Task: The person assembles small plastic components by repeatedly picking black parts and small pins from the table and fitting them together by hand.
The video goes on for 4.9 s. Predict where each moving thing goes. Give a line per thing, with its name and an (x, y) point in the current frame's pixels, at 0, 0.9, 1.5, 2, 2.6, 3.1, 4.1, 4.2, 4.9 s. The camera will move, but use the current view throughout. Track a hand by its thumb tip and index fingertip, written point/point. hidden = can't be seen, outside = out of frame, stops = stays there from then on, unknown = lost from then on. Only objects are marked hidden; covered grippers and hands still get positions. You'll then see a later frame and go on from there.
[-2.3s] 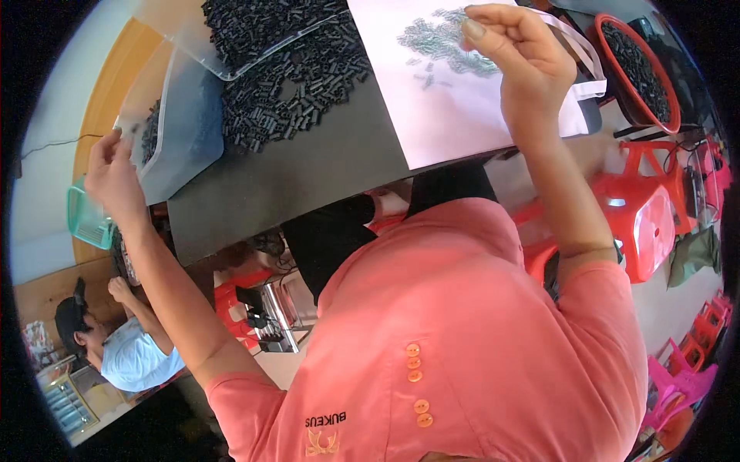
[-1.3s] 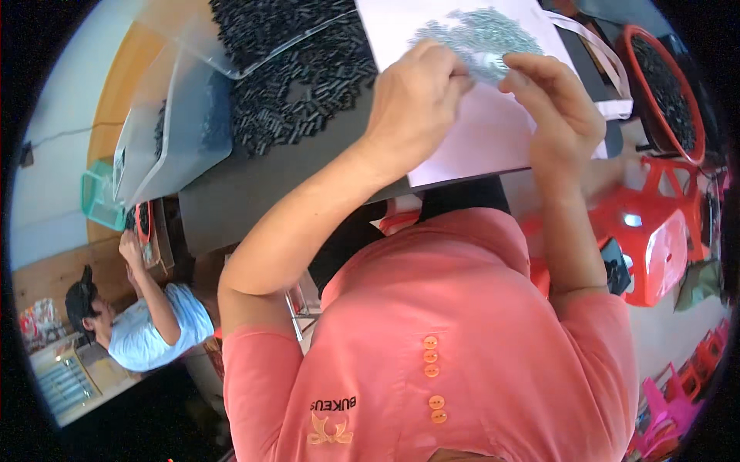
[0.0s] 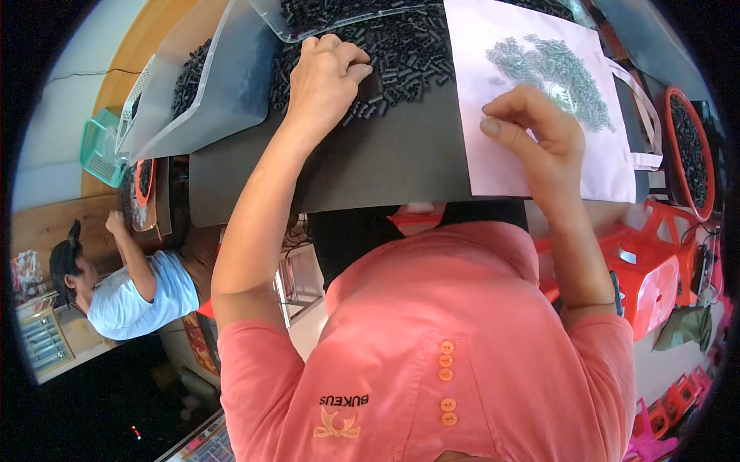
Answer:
small black plastic part: hidden hidden (444, 112) (439, 125) (402, 136) (408, 148) (385, 128) (385, 128) (407, 135)
small metal spring pin: (483, 117) (487, 115) (447, 106) hidden hidden hidden hidden hidden hidden
left hand: (366, 69)/(361, 60) (391, 71)/(389, 68) (445, 123)/(445, 112) (442, 131)/(440, 125) (403, 144)/(402, 139) (409, 159)/(407, 151) (389, 137)/(392, 128) (388, 134)/(392, 126) (399, 130)/(401, 126)
right hand: (490, 124)/(493, 114) (494, 125)/(495, 113) (457, 113)/(456, 104) (451, 133)/(445, 120) (374, 61)/(361, 59) (367, 66)/(354, 66) (368, 72)/(364, 65) (374, 79)/(369, 72) (411, 119)/(394, 111)

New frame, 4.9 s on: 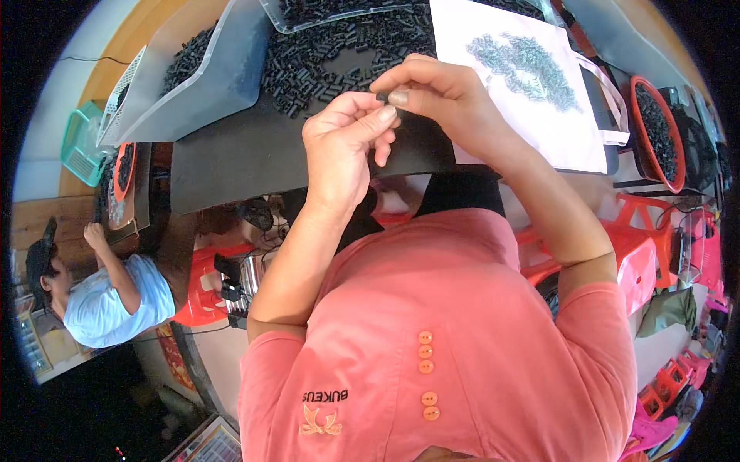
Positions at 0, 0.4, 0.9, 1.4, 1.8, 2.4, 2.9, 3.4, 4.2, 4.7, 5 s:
small black plastic part: (383, 97) (389, 113) (393, 112) (393, 107) (392, 113) (396, 119) (390, 117) hidden hidden hidden hidden
left hand: (387, 107)/(388, 104) (394, 118)/(393, 117) (395, 122)/(396, 122) (391, 118)/(389, 114) (392, 124)/(390, 117) (396, 126)/(394, 122) (386, 125)/(388, 124) (402, 138)/(407, 143) (176, 54)/(170, 49) (472, 83)/(473, 76) (483, 81)/(474, 75)
right hand: (398, 97)/(383, 90) (407, 113)/(385, 104) (401, 115)/(395, 109) (401, 109)/(397, 98) (402, 112)/(397, 103) (407, 120)/(394, 109) (403, 139)/(390, 100) (403, 150)/(403, 125) (503, 86)/(504, 80) (510, 87)/(509, 79) (517, 87)/(514, 74)

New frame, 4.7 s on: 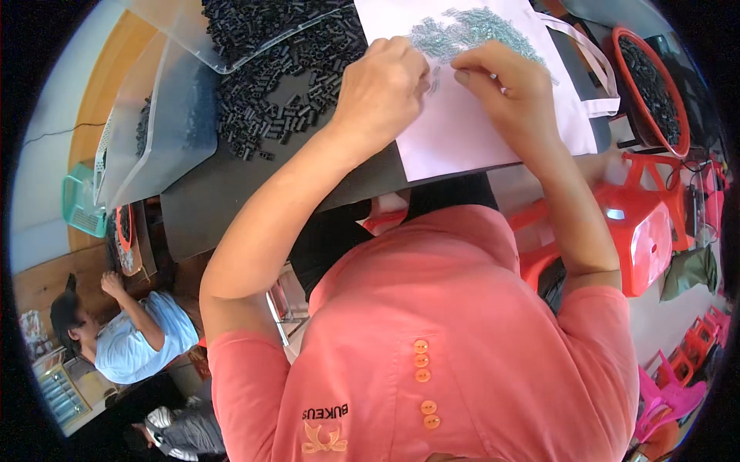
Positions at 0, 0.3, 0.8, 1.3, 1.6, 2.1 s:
small black plastic part: (266, 155) (266, 155) (266, 155) (285, 149) (298, 145) (324, 138)
small metal spring pin: hidden hidden (398, 98) (367, 117) (357, 122) (320, 131)
left hand: (423, 77)/(421, 70) (435, 73)/(423, 67) (389, 101)/(397, 110) (269, 153)/(268, 139) (274, 150)/(270, 144) (324, 142)/(324, 136)
right hand: (464, 74)/(462, 64) (472, 72)/(465, 58) (410, 106)/(403, 94) (379, 119)/(373, 108) (368, 123)/(363, 113) (330, 131)/(326, 124)

